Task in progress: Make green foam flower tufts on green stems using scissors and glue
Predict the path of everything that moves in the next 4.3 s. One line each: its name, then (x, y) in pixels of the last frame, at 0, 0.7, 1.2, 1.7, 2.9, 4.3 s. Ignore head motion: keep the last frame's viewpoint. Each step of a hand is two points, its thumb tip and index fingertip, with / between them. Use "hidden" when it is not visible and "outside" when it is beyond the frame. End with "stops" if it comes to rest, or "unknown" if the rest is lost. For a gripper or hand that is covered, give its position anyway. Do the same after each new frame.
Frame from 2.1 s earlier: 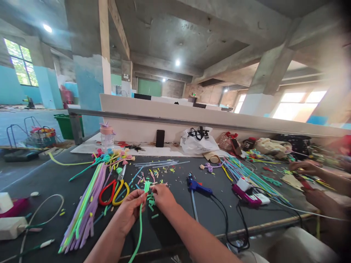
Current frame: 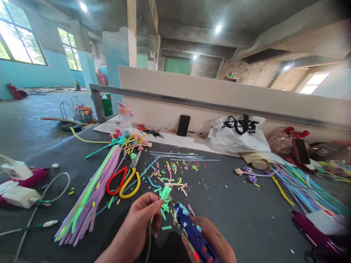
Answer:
green pipe-cleaner stem with tuft: (151, 221) (152, 222) (150, 222) (147, 224) (148, 231) (144, 244)
blue hot glue gun: (192, 233) (190, 232) (187, 235) (219, 201) (230, 212) (230, 212)
short green pipe-cleaner piece: hidden hidden hidden hidden (185, 214) (173, 210)
left hand: (162, 200)/(158, 207) (163, 201)/(160, 207) (162, 200)/(159, 207) (159, 199)/(156, 205) (162, 202)/(160, 209) (167, 211)/(163, 216)
right hand: (188, 238)/(188, 231) (182, 238)/(190, 244) (182, 243)/(188, 243) (231, 211)/(227, 206) (181, 202)/(182, 206) (180, 207)/(179, 213)

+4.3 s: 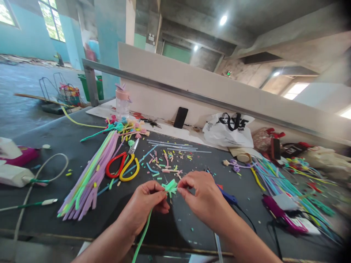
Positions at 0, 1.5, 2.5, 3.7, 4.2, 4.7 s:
green pipe-cleaner stem with tuft: (149, 217) (153, 211) (159, 210) (155, 216) stops
blue hot glue gun: (224, 195) (224, 195) (224, 195) (214, 186) (234, 184) (193, 225)
left hand: (169, 191)/(165, 195) (169, 195)/(166, 198) (167, 192)/(165, 192) (161, 199)/(157, 199) (161, 197)/(157, 198) (161, 196)/(158, 201)
right hand: (181, 188)/(180, 192) (188, 186)/(184, 181) (153, 221)/(157, 225) (221, 195)/(213, 176) (220, 189)/(216, 182) (190, 232)/(188, 229)

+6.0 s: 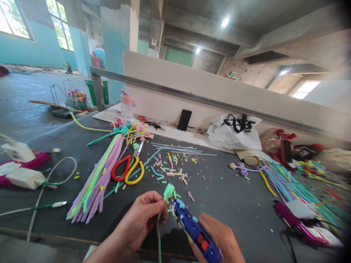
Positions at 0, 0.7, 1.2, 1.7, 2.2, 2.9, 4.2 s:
blue hot glue gun: (194, 230) (197, 232) (222, 188) stops
short green pipe-cleaner piece: hidden hidden hidden (176, 195) (180, 191) (186, 198) (175, 195)
left hand: (166, 201)/(163, 207) (167, 201)/(163, 207) (167, 201)/(164, 208) (167, 203)/(164, 208) (169, 204)/(165, 211) (169, 204)/(164, 209) (174, 207)/(166, 211)
right hand: (194, 234)/(200, 239) (199, 235)/(201, 242) (225, 197)/(226, 191) (179, 200)/(175, 194) (185, 195)/(182, 196) (188, 195)/(186, 197) (183, 198)/(177, 193)

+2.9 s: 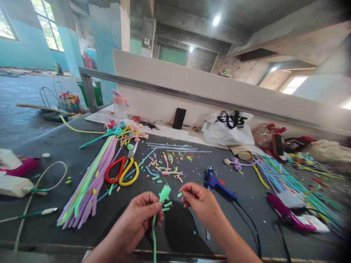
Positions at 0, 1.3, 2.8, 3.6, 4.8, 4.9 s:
green pipe-cleaner stem with tuft: (154, 223) (153, 226) (154, 224) (165, 217) (164, 208) (166, 206)
short green pipe-cleaner piece: (179, 195) (169, 193) hidden hidden hidden hidden
left hand: (163, 202)/(158, 208) (167, 206)/(159, 210) (166, 204)/(161, 210) (168, 198)/(166, 194) (171, 192)/(165, 197) (173, 193)/(168, 198)
right hand: (181, 192)/(180, 195) (176, 195)/(169, 191) (174, 195)/(173, 189) (160, 226)/(163, 233) (169, 198)/(164, 197) (170, 195)/(166, 197)

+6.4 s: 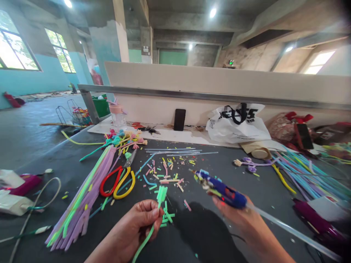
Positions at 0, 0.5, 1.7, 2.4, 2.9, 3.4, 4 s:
blue hot glue gun: (222, 190) (204, 223) (203, 220) (204, 219) (204, 215) (215, 194) (221, 197)
left hand: (160, 210)/(157, 215) (162, 212)/(158, 219) (163, 214)/(160, 219) (165, 213)/(161, 218) (166, 215)/(161, 220) (162, 213)/(158, 214) (158, 210)/(154, 217)
right hand: (214, 197)/(212, 189) (200, 228)/(197, 230) (201, 226)/(206, 234) (194, 222)/(203, 232) (194, 221)/(204, 231) (225, 203)/(216, 194) (170, 218)/(167, 223)

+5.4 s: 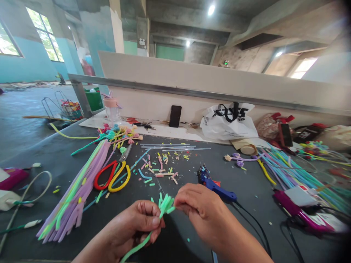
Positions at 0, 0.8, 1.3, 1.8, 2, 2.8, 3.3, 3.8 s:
green pipe-cleaner stem with tuft: (151, 233) (152, 237) (153, 234) (165, 208) (165, 210) (161, 215) stops
left hand: (161, 219)/(160, 226) (165, 224)/(164, 231) (164, 220)/(163, 227) (170, 194)/(167, 207) (168, 196)/(167, 208) (170, 196)/(165, 213) (169, 196)/(161, 212) (170, 197)/(162, 214)
right hand: (182, 200)/(177, 213) (181, 205)/(176, 215) (182, 194)/(180, 199) (180, 186)/(165, 185) (176, 189)/(164, 184) (172, 188)/(163, 186) (170, 190)/(161, 188) (170, 190)/(160, 189)

